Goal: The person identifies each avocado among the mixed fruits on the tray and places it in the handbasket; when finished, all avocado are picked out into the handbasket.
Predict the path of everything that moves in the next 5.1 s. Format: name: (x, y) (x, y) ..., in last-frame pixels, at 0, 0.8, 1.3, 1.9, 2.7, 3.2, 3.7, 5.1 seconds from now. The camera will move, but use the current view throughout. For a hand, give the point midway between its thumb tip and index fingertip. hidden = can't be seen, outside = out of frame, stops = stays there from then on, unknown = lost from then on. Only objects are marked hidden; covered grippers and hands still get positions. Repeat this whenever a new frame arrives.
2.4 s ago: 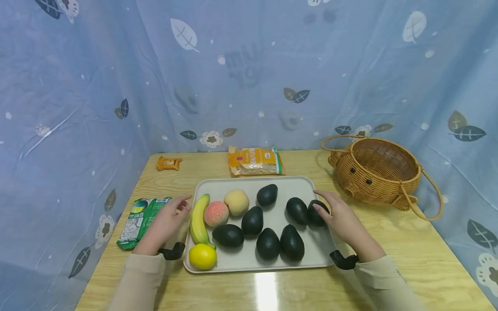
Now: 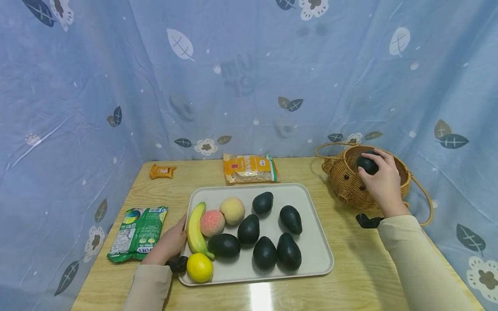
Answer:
dark green avocado: (367, 164) (357, 171) (357, 171) (357, 171) hidden hidden hidden hidden
dark green avocado: (290, 219) (290, 219) (290, 220) (290, 218) (352, 163) (368, 164) hidden (357, 172)
right hand: (364, 161) (316, 191) (286, 216) (284, 219) (346, 163) (366, 159) (351, 169) (278, 254)

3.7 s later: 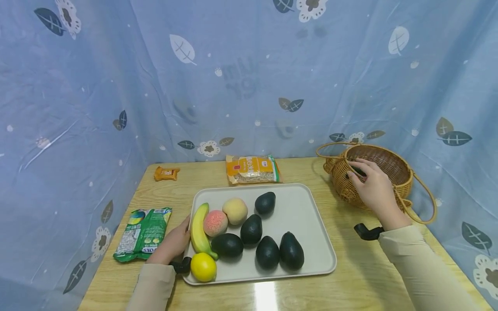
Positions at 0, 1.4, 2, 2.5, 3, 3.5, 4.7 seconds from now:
dark green avocado: (291, 251) (290, 252) (294, 244) (318, 209) (340, 191) (364, 175) (360, 168)
right hand: (352, 168) (281, 253) (286, 245) (311, 209) (333, 189) (360, 170) (319, 188)

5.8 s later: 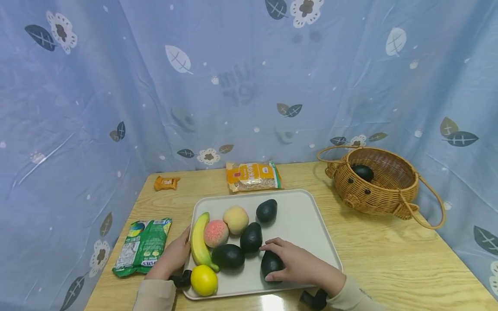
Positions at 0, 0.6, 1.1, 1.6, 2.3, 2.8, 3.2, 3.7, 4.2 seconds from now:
dark green avocado: (272, 266) (272, 269) (276, 262) (294, 235) (340, 185) (365, 174) (369, 173) (386, 187) (386, 187)
right hand: (263, 265) (263, 272) (268, 264) (288, 237) (337, 183) (367, 167) (371, 166) (319, 194) (262, 237)

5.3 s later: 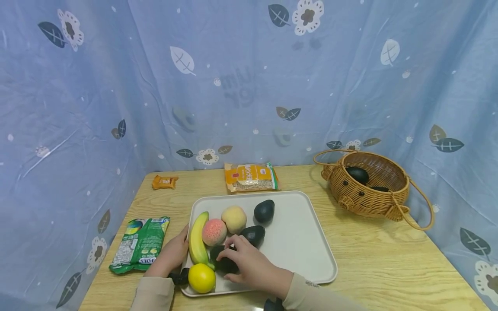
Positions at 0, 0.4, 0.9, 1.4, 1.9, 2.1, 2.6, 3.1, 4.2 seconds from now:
dark green avocado: (225, 259) (227, 262) (237, 262) (258, 230) (296, 197) (309, 190) (341, 175) (358, 171) (383, 187)
right hand: (221, 271) (225, 276) (233, 277) (253, 239) (289, 201) (304, 192) (338, 175) (359, 167) (253, 236)

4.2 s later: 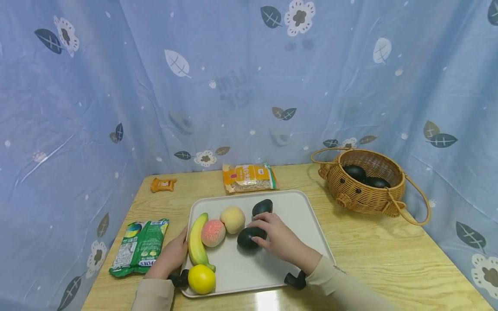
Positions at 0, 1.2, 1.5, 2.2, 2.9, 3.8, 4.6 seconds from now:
dark green avocado: (251, 238) (263, 228) (279, 210) (328, 173) (354, 170) (370, 173) (370, 173)
right hand: (251, 236) (259, 232) (274, 211) (327, 170) (355, 166) (257, 199) (255, 219)

